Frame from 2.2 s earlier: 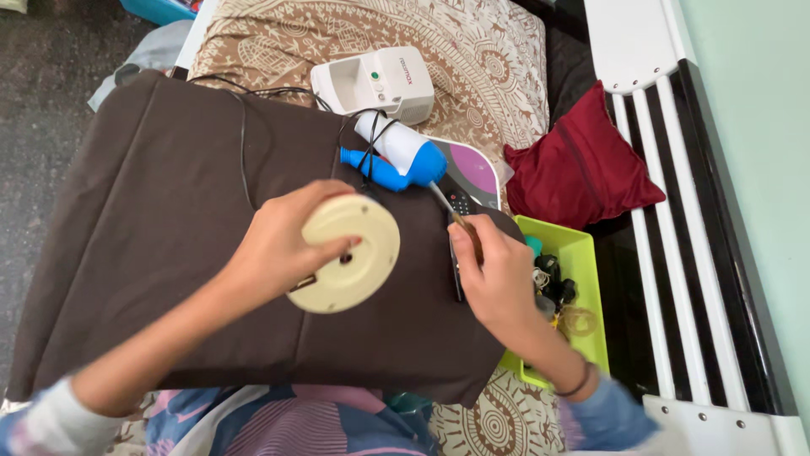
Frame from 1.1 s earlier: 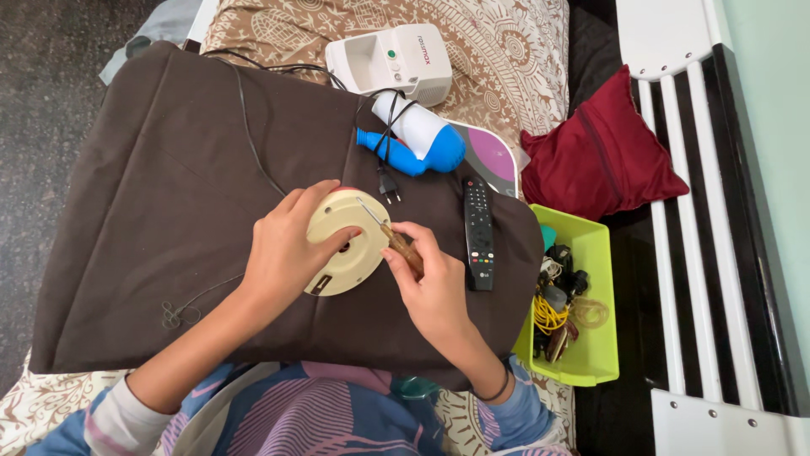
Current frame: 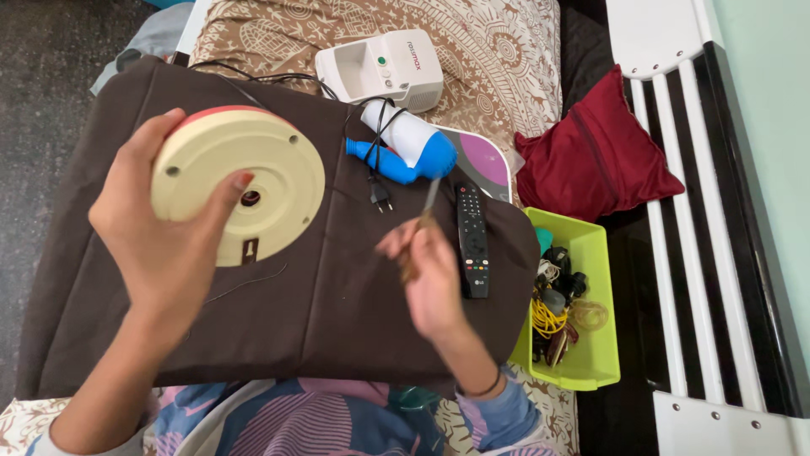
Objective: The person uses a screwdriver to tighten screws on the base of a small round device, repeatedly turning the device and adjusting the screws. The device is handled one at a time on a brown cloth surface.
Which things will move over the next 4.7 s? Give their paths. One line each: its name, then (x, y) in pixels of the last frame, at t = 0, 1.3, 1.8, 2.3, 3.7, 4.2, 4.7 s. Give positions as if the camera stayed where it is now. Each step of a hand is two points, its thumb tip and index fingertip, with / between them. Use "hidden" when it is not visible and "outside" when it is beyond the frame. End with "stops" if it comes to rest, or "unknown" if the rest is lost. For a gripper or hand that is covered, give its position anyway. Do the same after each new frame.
round cream and pink extension socket reel: (238, 186) (351, 256) (366, 247) stops
screwdriver with brown handle: (419, 231) (369, 263) (404, 293) (413, 278) (404, 274) stops
left hand: (241, 176)/(176, 125) (356, 251)/(342, 203) (367, 262)/(364, 222) (369, 258)/(364, 220) (373, 253)/(367, 209) stops
right hand: (421, 231)/(408, 245) (380, 279)/(379, 256) (412, 285)/(400, 294) (408, 281)/(424, 266) (400, 288)/(392, 283) stops

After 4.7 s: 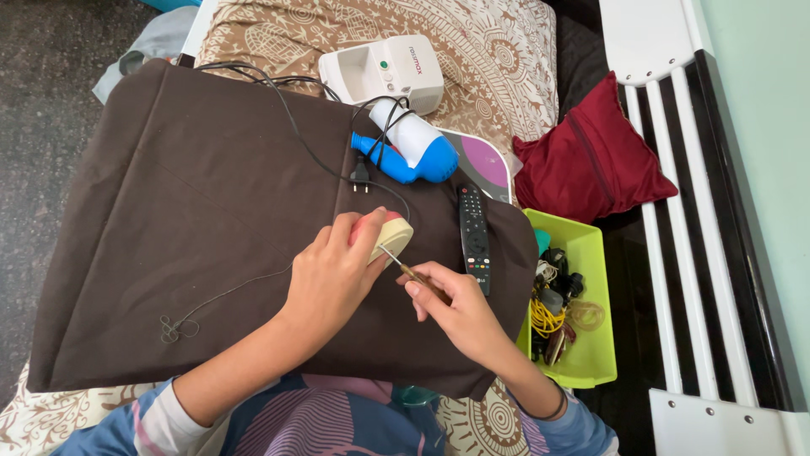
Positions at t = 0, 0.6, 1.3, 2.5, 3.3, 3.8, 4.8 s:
screwdriver with brown handle: (413, 274) (411, 273) (411, 273) (409, 273) (476, 284) (474, 274) (465, 273)
right hand: (410, 287)/(400, 283) (408, 286)/(398, 283) (409, 283)/(395, 281) (408, 285)/(395, 283) (470, 286)/(481, 257) (468, 278)/(475, 267) (461, 276)/(470, 265)

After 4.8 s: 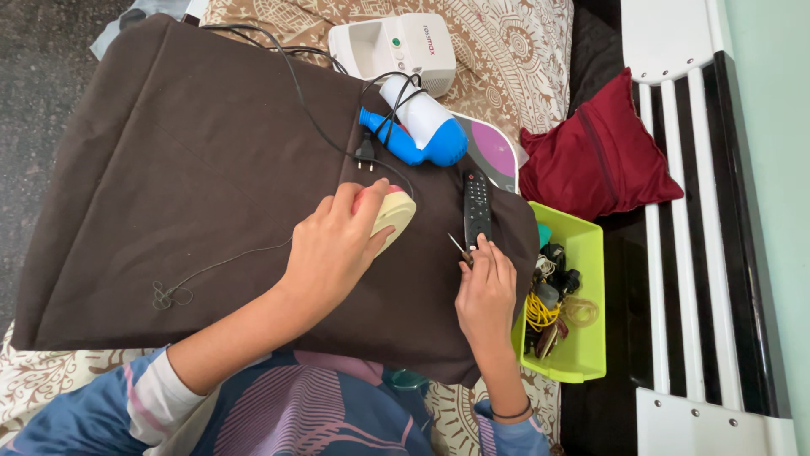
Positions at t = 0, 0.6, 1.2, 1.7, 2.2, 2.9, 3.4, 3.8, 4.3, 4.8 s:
screwdriver with brown handle: (470, 261) (424, 255) (401, 237) (407, 239) (429, 241) (426, 237) stops
right hand: (465, 264)/(475, 253) (435, 266)/(436, 254) (406, 253)/(420, 236) (412, 254)/(416, 248) (433, 254)/(440, 231) (424, 251)/(437, 245) (421, 244)/(438, 250) (428, 241)/(438, 236) (422, 248)/(443, 239) (436, 240)/(445, 236)

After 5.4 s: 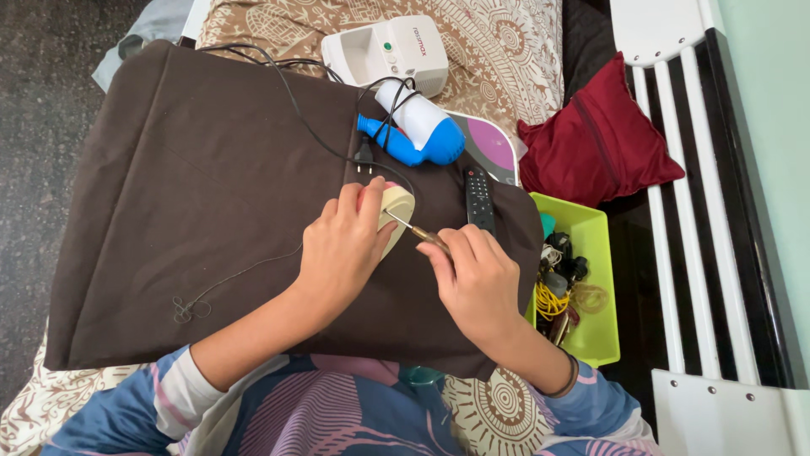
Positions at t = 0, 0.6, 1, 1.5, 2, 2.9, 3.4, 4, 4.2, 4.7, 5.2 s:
right hand: (425, 247)/(440, 243) (424, 245)/(440, 244) (417, 254)/(442, 244) (426, 250)/(439, 243) (423, 250)/(442, 261) (426, 257)/(432, 241) (425, 258)/(437, 255) (424, 257)/(436, 235) (427, 252)/(440, 251) (434, 245)/(442, 244) (422, 249)/(434, 245)

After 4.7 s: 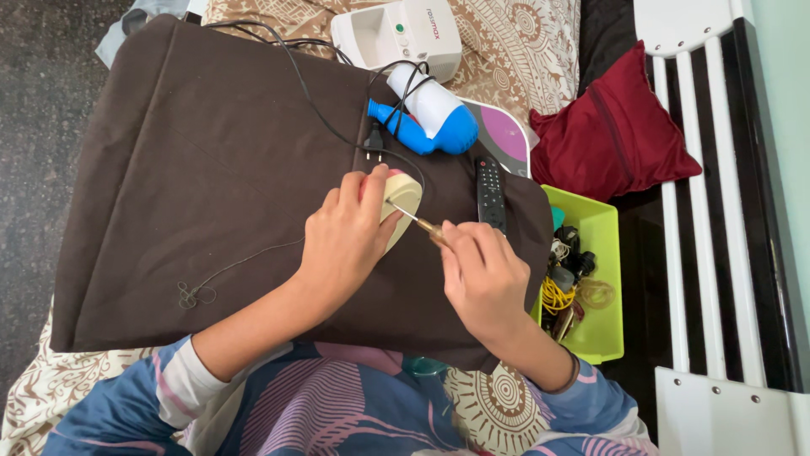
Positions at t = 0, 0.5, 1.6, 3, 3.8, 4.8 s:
screwdriver with brown handle: (428, 228) (427, 229) (424, 225) (423, 226) (420, 227) (405, 224)
left hand: (398, 216)/(382, 170) (397, 216)/(381, 170) (394, 215)/(377, 166) (394, 214)/(377, 167) (394, 216)/(376, 169) (384, 207)/(364, 162)
right hand: (442, 236)/(450, 235) (430, 239)/(442, 236) (432, 239)/(442, 224) (425, 237)/(438, 227) (429, 235)/(431, 221) (412, 235)/(421, 230)

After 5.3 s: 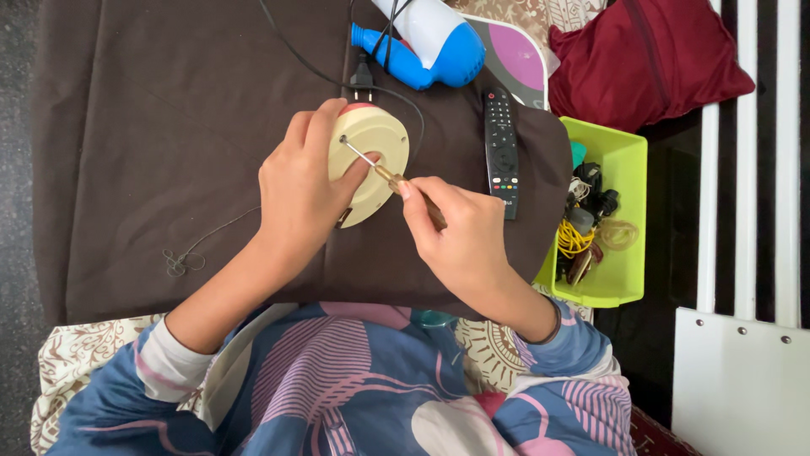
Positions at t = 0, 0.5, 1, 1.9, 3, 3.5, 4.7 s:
right hand: (405, 187)/(409, 186) (408, 192)/(419, 175) (407, 188)/(422, 181) (389, 192)/(407, 182) (402, 201)/(414, 178) (410, 194)/(416, 185) (400, 203)/(415, 195)

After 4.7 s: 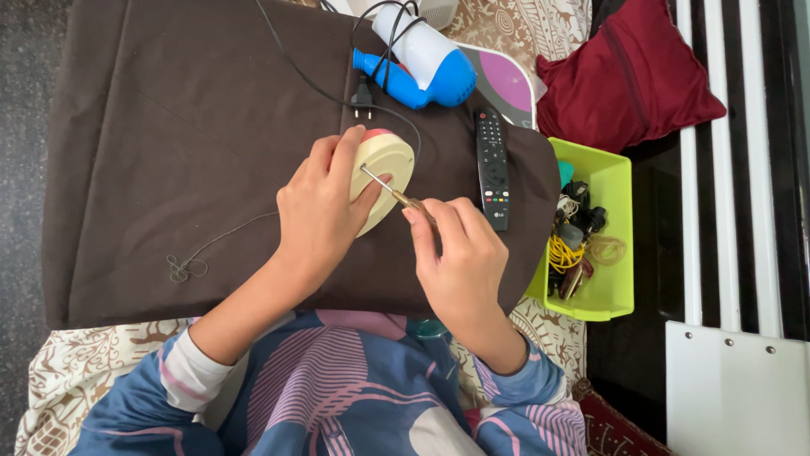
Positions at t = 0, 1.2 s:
round cream and pink extension socket reel: (375, 180) (340, 156)
screwdriver with brown handle: (404, 199) (449, 216)
left hand: (384, 177)/(358, 128) (364, 195)/(381, 166)
right hand: (407, 213)/(422, 206) (443, 223)/(454, 212)

